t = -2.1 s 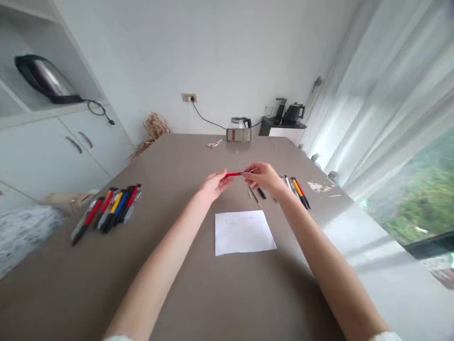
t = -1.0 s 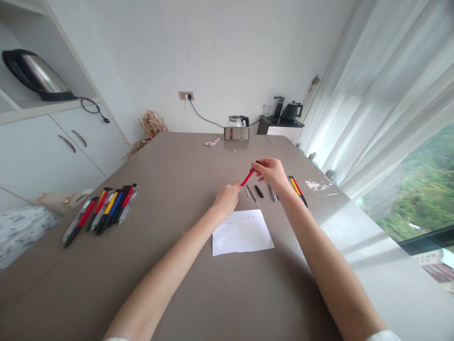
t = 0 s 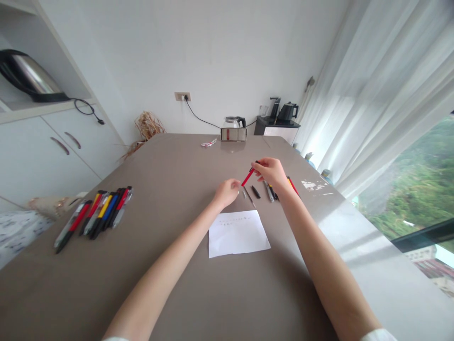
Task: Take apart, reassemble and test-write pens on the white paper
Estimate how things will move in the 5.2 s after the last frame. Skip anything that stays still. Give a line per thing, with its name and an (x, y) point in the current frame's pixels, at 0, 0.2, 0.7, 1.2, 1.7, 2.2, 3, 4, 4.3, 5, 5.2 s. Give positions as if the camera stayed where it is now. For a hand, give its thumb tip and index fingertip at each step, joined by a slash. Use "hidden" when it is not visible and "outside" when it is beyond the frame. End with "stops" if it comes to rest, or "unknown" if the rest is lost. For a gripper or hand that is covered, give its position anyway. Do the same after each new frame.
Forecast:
red pen barrel: (248, 177) (241, 176) (239, 180) (238, 180) (232, 182) (230, 183) (233, 182) (240, 175) (240, 182) (232, 186) (232, 188)
black pen cap with clip: (253, 169) (244, 169) (240, 170) (241, 169) (248, 173) (242, 192) (241, 197) stops
left hand: (240, 184)/(242, 184) (244, 176)/(244, 177) (242, 174)/(241, 187) (241, 175)/(233, 190) (234, 180)/(235, 187) (233, 183)/(235, 183) (237, 189)/(240, 184) (231, 194)/(236, 187) (232, 196)/(240, 186) (224, 190)/(228, 180) (223, 190)/(228, 181)
right hand: (254, 164)/(254, 168) (243, 168)/(244, 172) (241, 168)/(240, 173) (242, 168)/(241, 173) (248, 172)/(249, 175) (242, 191)/(248, 196) (237, 179)/(241, 189) (241, 175)/(241, 180) (239, 181)/(241, 183) (233, 191)/(236, 192) (231, 193)/(235, 195)

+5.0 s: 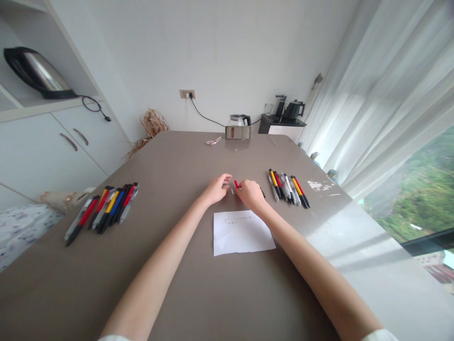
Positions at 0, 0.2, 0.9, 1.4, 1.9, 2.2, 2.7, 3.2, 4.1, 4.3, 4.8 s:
red pen barrel: (237, 185) (237, 187) (239, 188) (239, 181) (225, 173) (224, 177) (232, 182) stops
small white pen plunger: (232, 191) (232, 191) (232, 191) (232, 191) (232, 191) (232, 192) (242, 169) (238, 171) hidden hidden hidden
small white click cam: (242, 191) (242, 191) (242, 191) (242, 191) (242, 191) (242, 191) (242, 191) (242, 191) (242, 191) (241, 191) (243, 170)
left hand: (229, 188)/(233, 179) (228, 188)/(233, 180) (230, 184)/(241, 184) (236, 183)/(242, 183) (227, 177)/(229, 172) (226, 176)/(228, 172) (235, 182)/(238, 178) stops
right hand: (238, 189)/(241, 191) (236, 191)/(240, 193) (242, 197)/(241, 194) (242, 183)/(245, 187) (234, 193)/(232, 189) (233, 193)/(234, 195) (248, 166)/(244, 168) (244, 169)/(240, 171) (243, 192)/(243, 188) (244, 191)/(243, 192) (245, 169)/(242, 169)

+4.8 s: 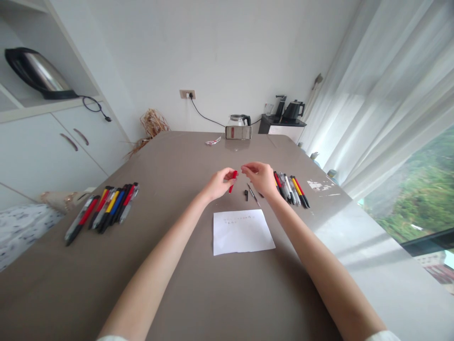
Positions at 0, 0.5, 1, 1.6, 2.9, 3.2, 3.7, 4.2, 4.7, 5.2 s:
thin ink refill: (253, 194) (253, 194) (253, 194) (253, 194) (240, 168) (238, 165) (240, 167) (246, 172) stops
small metal spring: hidden hidden hidden hidden (251, 193) (251, 193) (252, 194) (255, 156) (251, 158) (245, 164)
right hand: (245, 169)/(242, 169) (242, 169)/(239, 170) (242, 170)/(238, 172) (260, 198)/(258, 194) (244, 172)/(242, 174) (250, 183)/(251, 181) (257, 194)/(254, 192) (257, 158)/(254, 153) (253, 160)/(252, 159) (247, 169)/(246, 169)

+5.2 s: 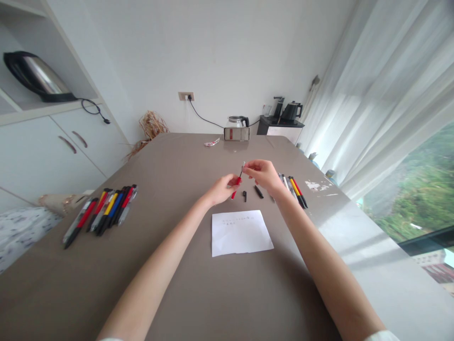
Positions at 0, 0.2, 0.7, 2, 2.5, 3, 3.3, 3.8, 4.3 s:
red pen barrel: (236, 187) (236, 186) (235, 186) (236, 188) (236, 188) (235, 182) (231, 177) (230, 179) (232, 182)
black pen grip section: (258, 192) (258, 192) (254, 178) (252, 157) (253, 156) (240, 166) (239, 169) (241, 173) (243, 176)
left hand: (241, 186)/(241, 184) (240, 186)/(241, 183) (240, 186)/(241, 183) (241, 187)/(243, 185) (240, 187)/(242, 185) (240, 181)/(241, 182) (235, 177)/(238, 180) (237, 179)/(239, 177) (239, 181)/(239, 179)
right hand: (245, 170)/(244, 170) (250, 175)/(249, 177) (258, 182)/(256, 181) (255, 158)/(255, 156) (257, 158)/(255, 156) (244, 168)/(242, 159) (249, 164)/(246, 164) (247, 165)/(248, 174) (247, 168)/(254, 181)

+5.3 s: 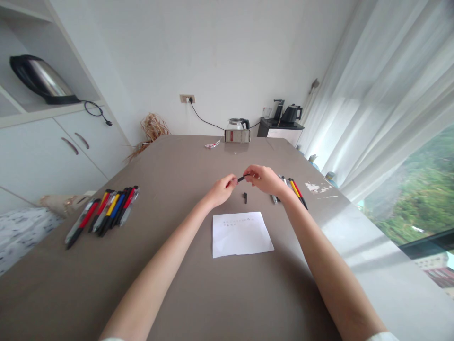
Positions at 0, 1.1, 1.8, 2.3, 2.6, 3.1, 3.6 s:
red pen barrel: (231, 183) (230, 183) (223, 181) (227, 175) stops
black pen cap with clip: (245, 197) (245, 197) (245, 197) (239, 182) (239, 182) (240, 181) (241, 178)
black pen grip section: (243, 178) (240, 179) (212, 162) (207, 163) stops
left hand: (237, 181)/(238, 185) (234, 183)/(238, 186) (221, 171)/(218, 167) (219, 168)/(215, 167) (221, 169)/(217, 167) stops
right hand: (248, 178)/(246, 178) (246, 174)/(249, 184) (246, 197)/(245, 194) (240, 183)/(240, 183) (240, 182)/(240, 183) (242, 182)/(242, 182) (245, 179)/(243, 179)

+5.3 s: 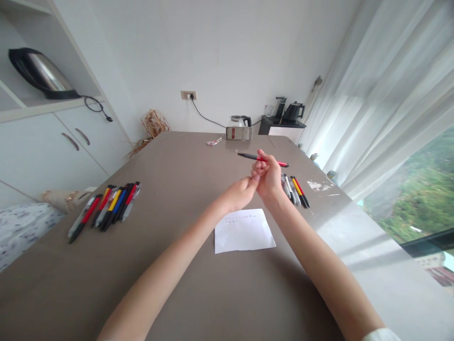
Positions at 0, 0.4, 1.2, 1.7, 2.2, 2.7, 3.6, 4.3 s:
red pen barrel: (273, 163) (284, 185) (263, 205) (258, 202) stops
black pen cap with clip: (284, 165) (308, 185) (277, 199) (269, 192) stops
black pen grip section: (247, 155) (255, 183) (246, 212) stops
left hand: (260, 180)/(260, 186) (273, 286)/(258, 240) unknown
right hand: (263, 153)/(255, 154) (255, 180)/(262, 181) (239, 211)/(246, 215) (242, 212)/(246, 217) stops

